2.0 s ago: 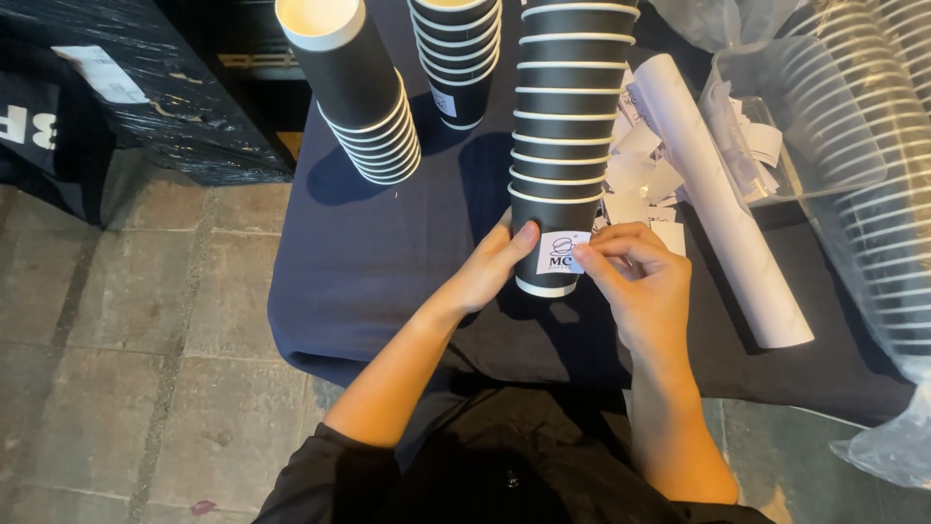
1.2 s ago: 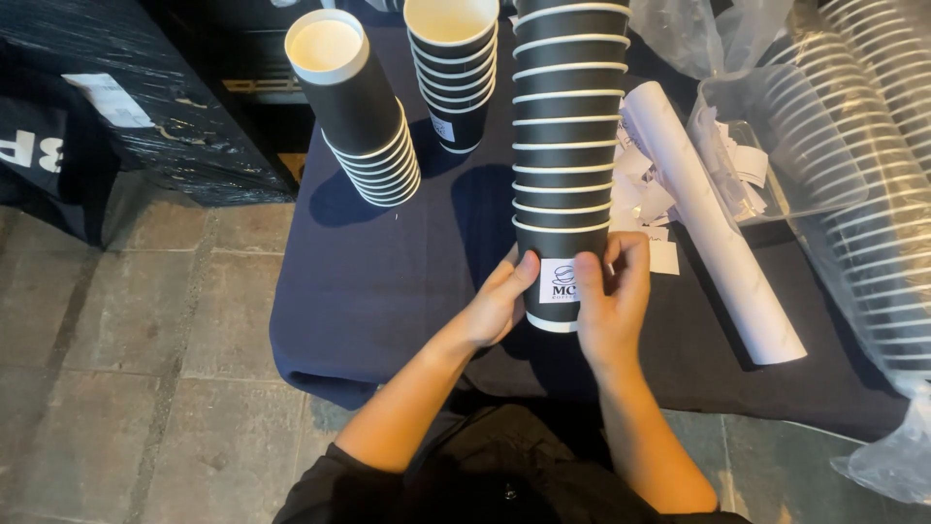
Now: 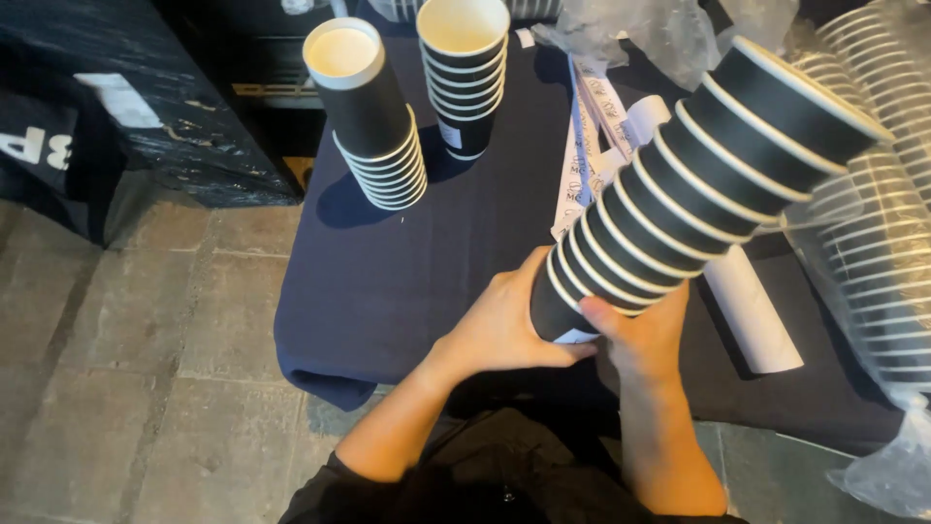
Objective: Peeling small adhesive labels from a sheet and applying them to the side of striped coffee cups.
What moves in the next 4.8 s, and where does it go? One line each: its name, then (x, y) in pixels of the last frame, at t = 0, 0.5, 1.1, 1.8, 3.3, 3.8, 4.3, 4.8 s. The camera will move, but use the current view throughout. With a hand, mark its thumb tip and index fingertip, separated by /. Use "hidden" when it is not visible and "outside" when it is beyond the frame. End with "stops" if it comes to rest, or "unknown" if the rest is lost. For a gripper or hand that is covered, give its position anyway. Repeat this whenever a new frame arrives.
tall stack of black paper cups: (691, 189) (731, 185) (558, 258) (565, 197) (540, 183) stops
black paper cup: (564, 306) (461, 137) (606, 177) (599, 129) (561, 108) stops
black paper cup: hidden (585, 260) (555, 265) (522, 269) (513, 255) stops
white MC logo label: (575, 336) (470, 185) (574, 247) hidden hidden hidden hidden hidden
left hand: (593, 352)/(574, 254) (502, 197)/(429, 110) (601, 264)/(575, 80) (556, 290)/(529, 188) (556, 280)/(557, 277) (553, 289)/(564, 285) (551, 292)/(571, 286) (553, 288)/(571, 278)
right hand: (581, 298)/(657, 213) (633, 271)/(679, 192) (530, 309)/(546, 223) (644, 257)/(660, 224) (635, 252)/(618, 257) (566, 293)/(574, 284) stops

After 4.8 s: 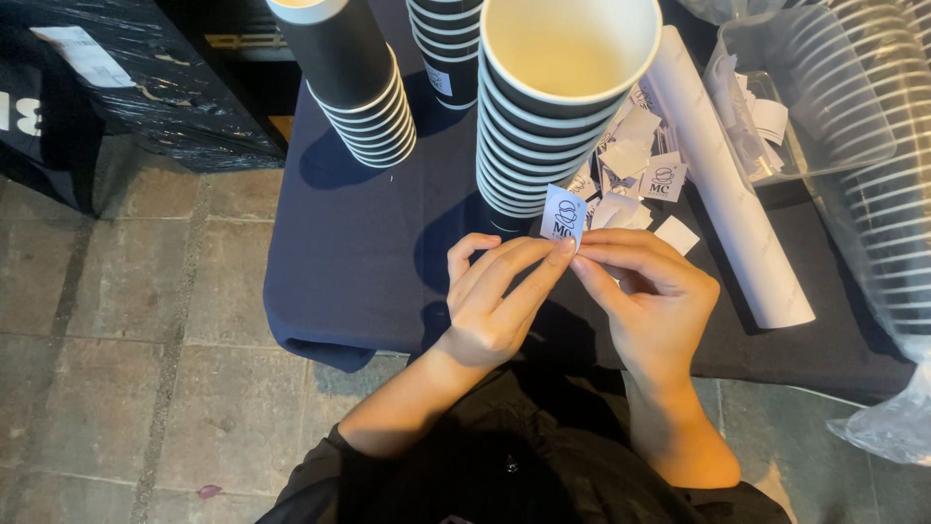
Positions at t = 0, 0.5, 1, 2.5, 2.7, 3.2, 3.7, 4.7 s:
tall stack of black paper cups: (543, 137) (543, 137) (543, 137) (543, 137) (543, 137) (543, 137) (550, 104) (539, 88)
black paper cup: (569, 44) (569, 44) (569, 44) (569, 44) (569, 44) (569, 44) outside hidden
black paper cup: (511, 224) (511, 224) (511, 224) (511, 224) (511, 224) (511, 224) (510, 214) (536, 226)
white MC logo label: (563, 218) (561, 218) (561, 218) (572, 245) (579, 233) (580, 250) (602, 238) (546, 231)
white label backing paper: hidden hidden hidden (633, 212) (662, 208) (662, 208) hidden hidden
left hand: (557, 256)/(577, 245) (561, 252)/(579, 243) (567, 251)/(578, 247) (556, 254)/(552, 259) (561, 256)/(561, 264) (581, 266)/(577, 277) (558, 213)/(510, 141) (523, 180)/(531, 158)
right hand: (573, 255)/(578, 249) (570, 253)/(579, 246) (570, 253)/(579, 245) (660, 223)/(665, 222) (700, 222)/(696, 208) (595, 258)/(603, 254) (620, 227)/(616, 230) (568, 217)/(572, 222)

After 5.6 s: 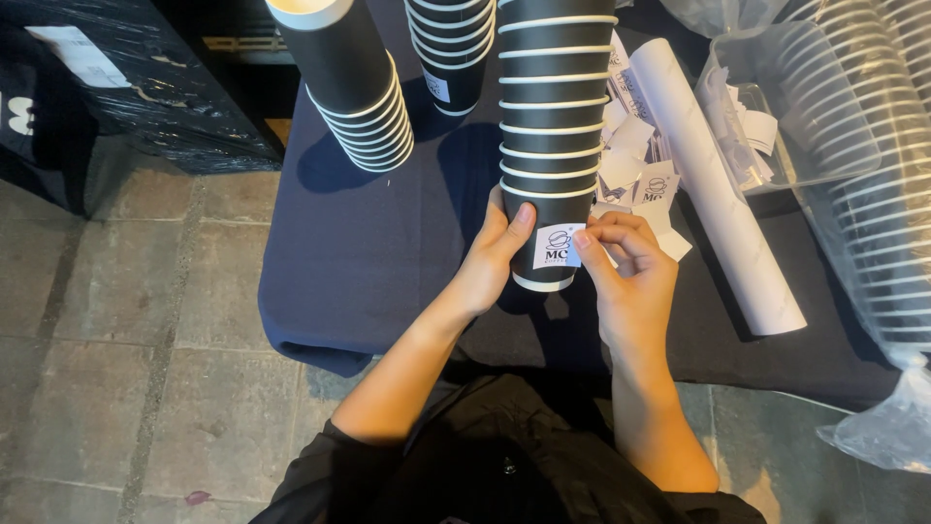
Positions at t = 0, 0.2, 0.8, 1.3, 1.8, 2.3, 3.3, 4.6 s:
white MC logo label: (559, 246) (559, 249) (577, 253) (584, 248) (586, 248) (585, 248) (598, 257) (564, 245)
right hand: (578, 234)/(582, 238) (581, 234)/(589, 242) (595, 237)/(596, 242) (602, 237)/(601, 246) (611, 246)/(610, 253) (611, 247)/(613, 255) (627, 259)/(629, 267) (585, 230)/(590, 236)

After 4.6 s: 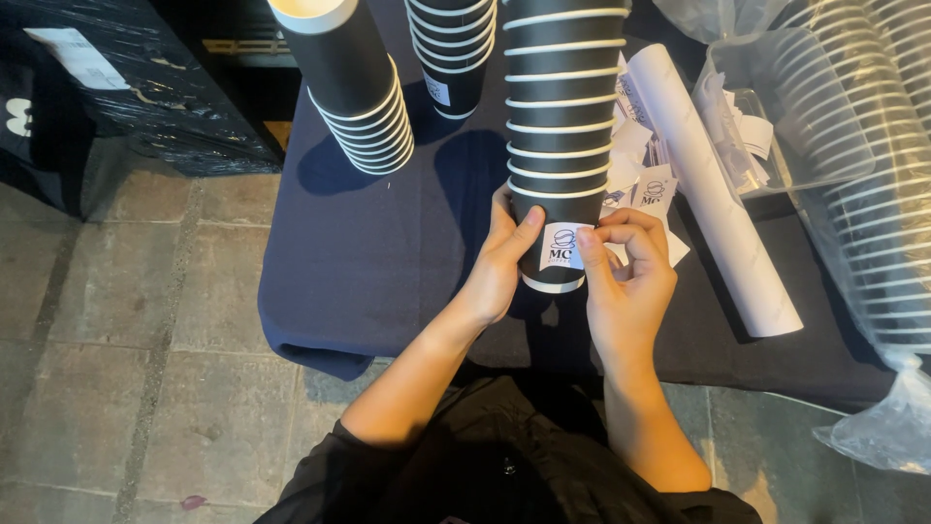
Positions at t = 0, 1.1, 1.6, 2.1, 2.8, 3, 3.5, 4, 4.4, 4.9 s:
tall stack of black paper cups: (561, 109) (561, 118) (558, 120) (565, 120) (796, 173) (726, 158) (560, 199) (551, 159) (533, 128) (525, 122)
black paper cup: hidden hidden hidden hidden hidden (830, 78) (575, 169) hidden hidden hidden
black paper cup: (556, 243) (561, 258) (556, 252) (555, 253) (502, 267) (411, 125) (596, 101) (580, 74) (557, 42) (544, 36)
black paper cup: hidden hidden hidden hidden (684, 199) (581, 257) (518, 269) (507, 230) (502, 213) (502, 209)
white MC logo label: (564, 246) (563, 259) (553, 249) (555, 251) (500, 288) (457, 182) (587, 175) hidden hidden hidden
left hand: (543, 210)/(535, 173) (536, 225)/(544, 184) (547, 221)/(545, 176) (547, 246)/(542, 171) (501, 283)/(492, 212) (448, 202)/(383, 90) (578, 201)/(543, 23) (540, 246)/(514, 142) (536, 224)/(485, 128) (507, 220)/(443, 168)
right hand: (585, 231)/(590, 237) (587, 229)/(631, 213) (604, 238)/(608, 237) (610, 257)/(635, 236) (764, 222)/(786, 122) (602, 258)/(644, 191) (515, 266)/(543, 163) (619, 200)/(636, 185) (643, 204)/(677, 179) (677, 193)/(680, 171)

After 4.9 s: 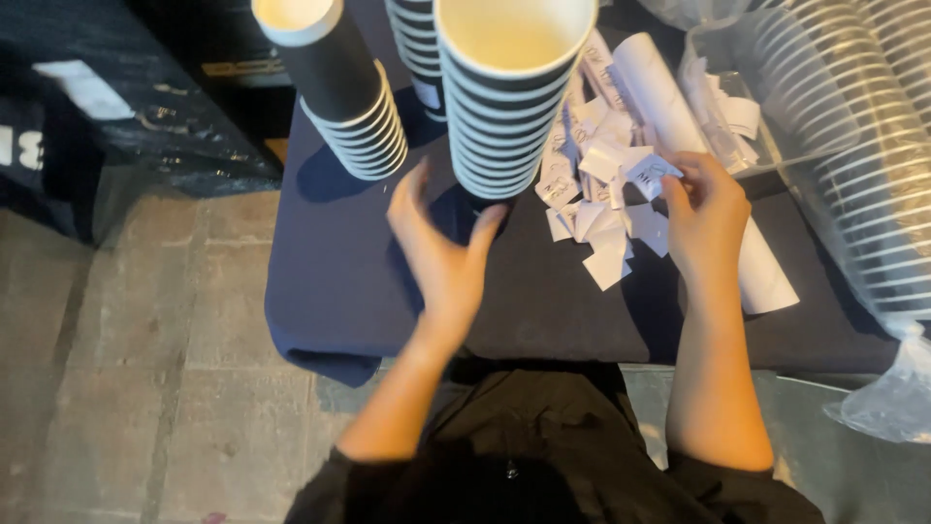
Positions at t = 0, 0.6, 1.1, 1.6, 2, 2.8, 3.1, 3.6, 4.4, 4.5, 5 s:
tall stack of black paper cups: (505, 116) (505, 116) (505, 116) (505, 116) (505, 116) (505, 116) (505, 116) (505, 116) (484, 92) (494, 94) (546, 93)
black paper cup: (489, 205) (489, 205) (489, 205) (489, 205) (489, 205) (489, 205) (489, 205) (489, 205) (521, 209) (523, 214) (544, 232)
white MC logo label: (650, 175) (574, 220) (566, 222) (570, 225) (569, 225) (537, 230) (571, 248) (572, 262) (580, 225) (568, 229) (577, 238)
white label backing paper: hidden hidden hidden hidden hidden (608, 220) (637, 211) (637, 211) hidden hidden hidden
left hand: (497, 216)/(431, 170) (559, 241)/(565, 239) (566, 243)/(573, 243) (567, 245)/(577, 248) (567, 247)/(577, 252) (524, 234)/(522, 235) (553, 259)/(559, 271) (565, 277)/(567, 298) (542, 192)/(510, 149) (548, 196)/(514, 150) (531, 202)/(536, 161)
right hand: (664, 180)/(664, 158) (616, 228)/(616, 217) (582, 253)/(582, 245) (581, 259)/(584, 251) (582, 262)/(586, 255) (629, 233)/(635, 233) (647, 231)/(635, 241) (584, 278)/(590, 264) (585, 229)/(589, 243) (577, 231)/(582, 244) (588, 238)/(592, 245)

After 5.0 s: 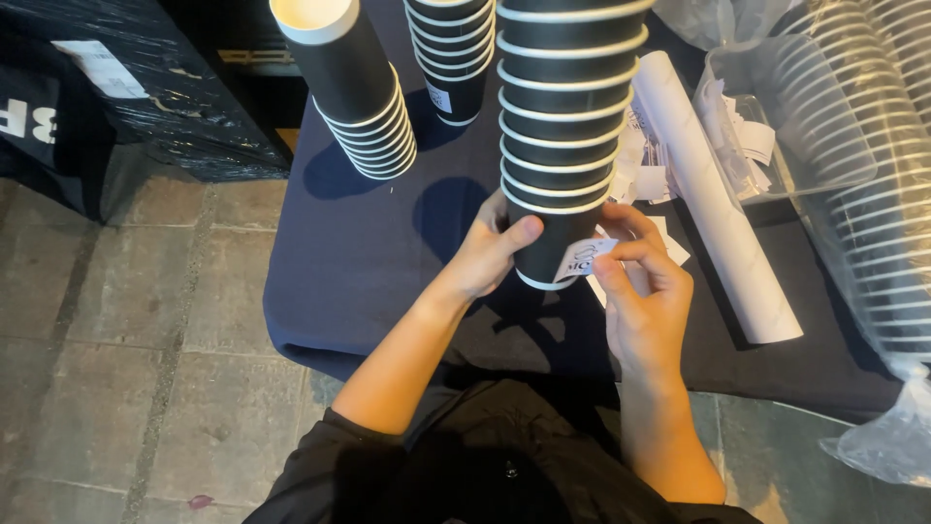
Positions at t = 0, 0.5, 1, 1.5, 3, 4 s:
tall stack of black paper cups: (564, 109) (582, 104) (590, 95) (566, 98) (589, 117) (609, 144)
black paper cup: (551, 247) (558, 228) (568, 222) (553, 218) (576, 255) (534, 273)
white MC logo label: (585, 258) (584, 298) (589, 302) (593, 257) (581, 253) hidden
left hand: (540, 217)/(549, 174) (547, 197)/(518, 116) (552, 193)/(526, 119) (541, 184)/(545, 144) (547, 211)/(577, 184) (564, 304)/(543, 186)
right hand: (596, 258)/(599, 266) (596, 275)/(588, 278) (603, 283)/(593, 283) (607, 262)/(610, 273) (618, 235)/(625, 248) (587, 299)/(652, 192)

